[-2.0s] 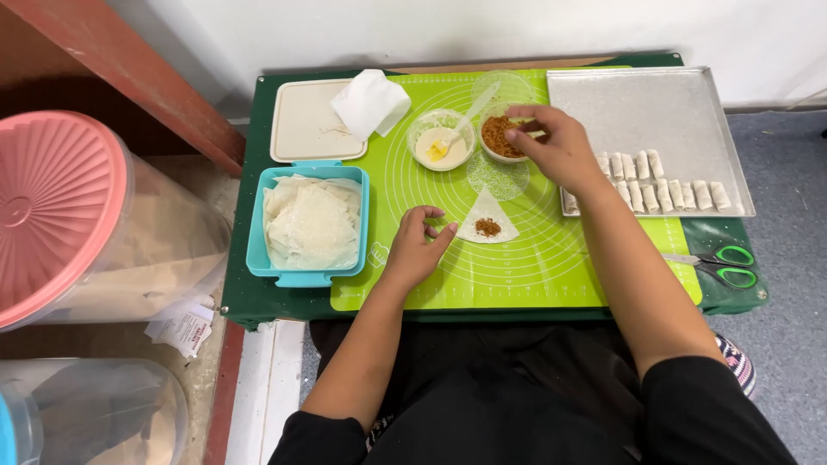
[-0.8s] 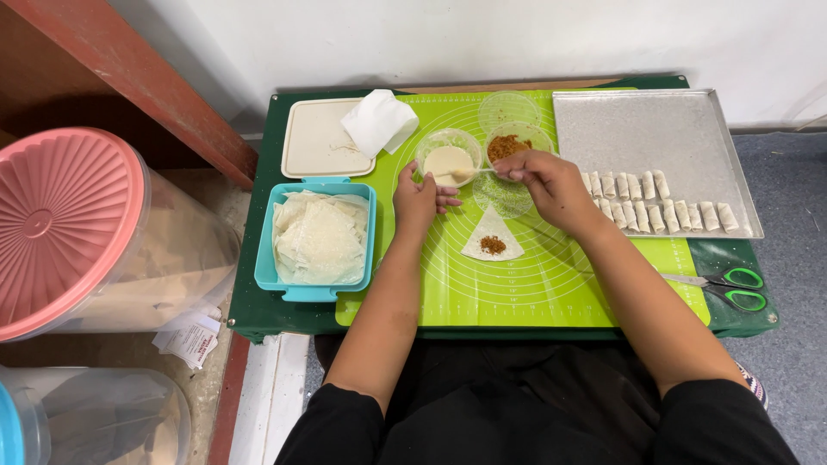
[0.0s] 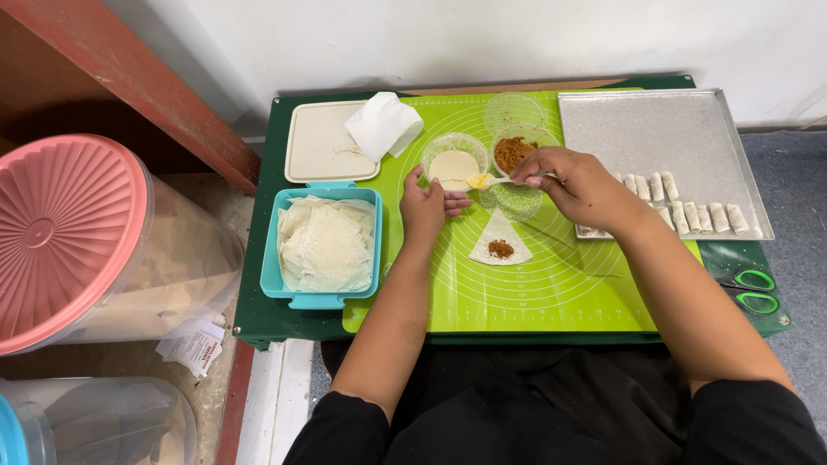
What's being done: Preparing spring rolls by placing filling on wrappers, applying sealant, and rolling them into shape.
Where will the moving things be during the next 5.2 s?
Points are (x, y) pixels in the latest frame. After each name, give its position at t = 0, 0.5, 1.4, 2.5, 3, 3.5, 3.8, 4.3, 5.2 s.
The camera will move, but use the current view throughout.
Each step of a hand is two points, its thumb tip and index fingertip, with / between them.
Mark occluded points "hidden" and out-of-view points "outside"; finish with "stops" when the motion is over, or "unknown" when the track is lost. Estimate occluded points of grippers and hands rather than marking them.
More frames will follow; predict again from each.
pastry brush with yellow bristles: (509, 178) (519, 169) (536, 165) (547, 196) (547, 197) (549, 200) (541, 206) (537, 207) (544, 208)
left hand: (434, 181)/(424, 167) (431, 181)/(421, 167) (437, 177)/(416, 175) (493, 234)/(430, 160) unknown
right hand: (526, 177)/(524, 182) (541, 161)/(537, 167) (596, 152)/(584, 155) (600, 182)/(588, 186) (598, 184)/(586, 188) (595, 185)/(583, 190) (589, 189)/(577, 193) (581, 191)/(572, 196) (589, 193)/(578, 199)

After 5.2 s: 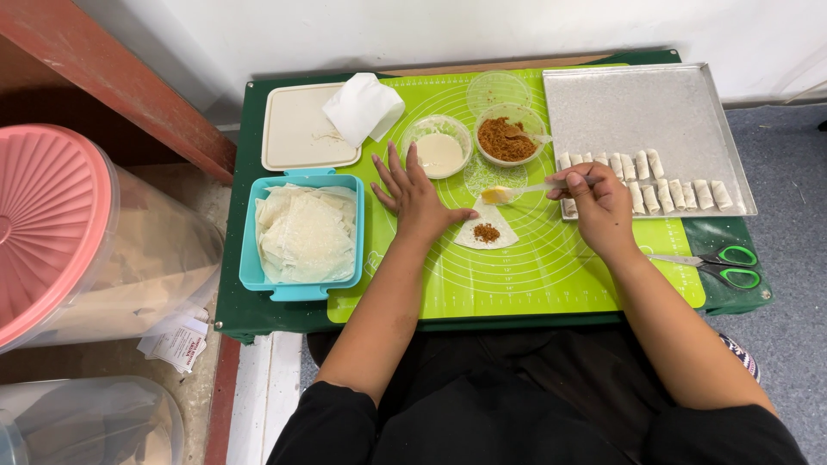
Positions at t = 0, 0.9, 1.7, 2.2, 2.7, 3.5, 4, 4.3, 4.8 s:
pastry brush with yellow bristles: (529, 190) (479, 154) stops
left hand: (477, 218)/(412, 147) (432, 163)/(396, 144) (450, 237)/(440, 231) (459, 244)/(449, 241) (459, 242)/(451, 243) (461, 240)/(453, 240) (465, 248)/(453, 233) stops
right hand: (573, 172)/(562, 179) (513, 150)/(539, 113) (519, 243)/(526, 241) (516, 241)/(523, 235) (513, 241)/(518, 240) (509, 237)/(515, 227) (501, 247)/(500, 228) (497, 247)/(493, 233) (499, 248)/(488, 242)

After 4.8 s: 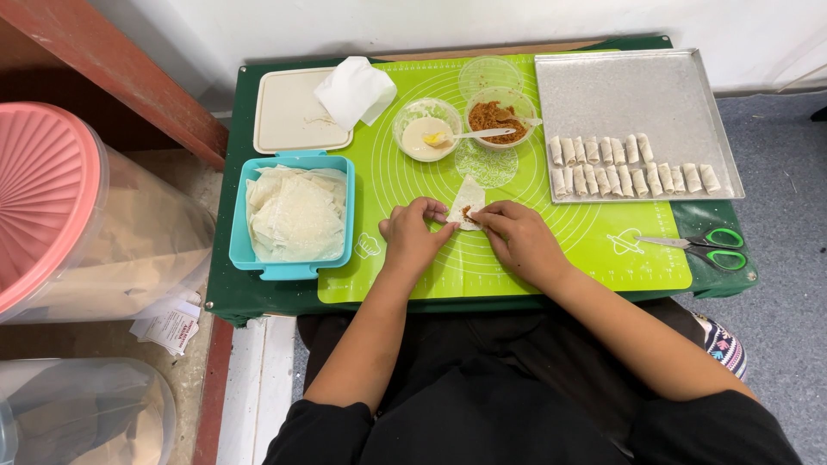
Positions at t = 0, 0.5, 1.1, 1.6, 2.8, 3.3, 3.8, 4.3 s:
left hand: (452, 227)/(442, 214) (458, 223)/(449, 208) (463, 226)/(463, 213) (466, 231)/(469, 220) (467, 230)/(463, 222) (470, 229)/(470, 227) (468, 234)/(472, 230) (461, 234)/(465, 216)

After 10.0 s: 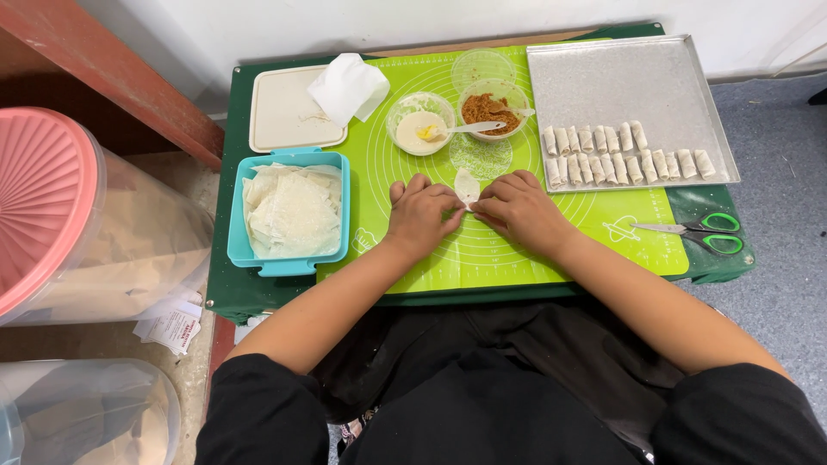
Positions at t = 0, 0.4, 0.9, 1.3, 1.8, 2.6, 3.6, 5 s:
left hand: (462, 212)/(460, 210) (460, 212)/(458, 209) (458, 204)/(455, 204) (458, 201)/(454, 201) (458, 203)/(453, 201) (457, 206)/(454, 204) (456, 196)/(453, 195) (462, 204)/(460, 194)
right hand: (475, 213)/(479, 209) (477, 209)/(478, 207) (478, 201)/(478, 201) (476, 198)/(478, 198) (479, 198)/(481, 194) (479, 201)/(483, 196) (480, 194)/(481, 188) (477, 195)/(482, 195)

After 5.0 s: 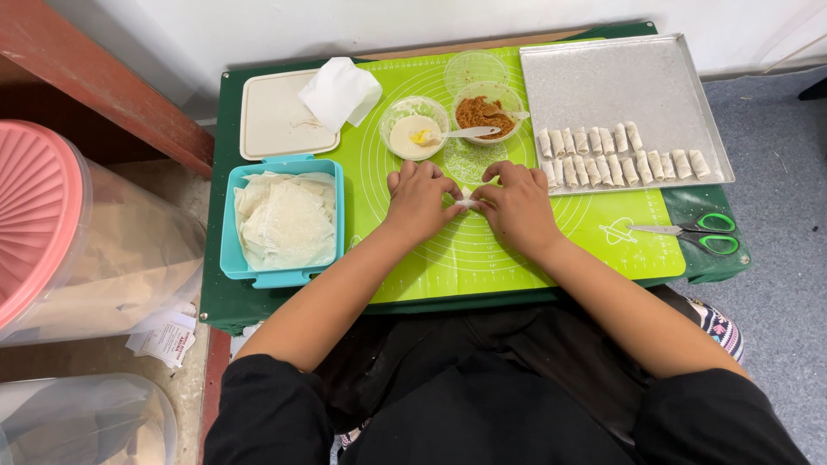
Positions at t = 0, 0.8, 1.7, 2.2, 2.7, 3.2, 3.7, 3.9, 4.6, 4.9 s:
left hand: (458, 210)/(456, 201) (459, 206)/(456, 199) (455, 206)/(451, 200) (457, 202)/(453, 197) (457, 197)/(455, 189) (458, 196)/(453, 195) (456, 194)/(454, 188) (453, 197)/(452, 191) stops
right hand: (473, 202)/(479, 201) (475, 202)/(479, 199) (475, 203)/(479, 198) (474, 195)/(478, 194) (474, 192)/(479, 188) (474, 190)/(474, 182) (476, 190)/(479, 188) (475, 188)/(476, 185) stops

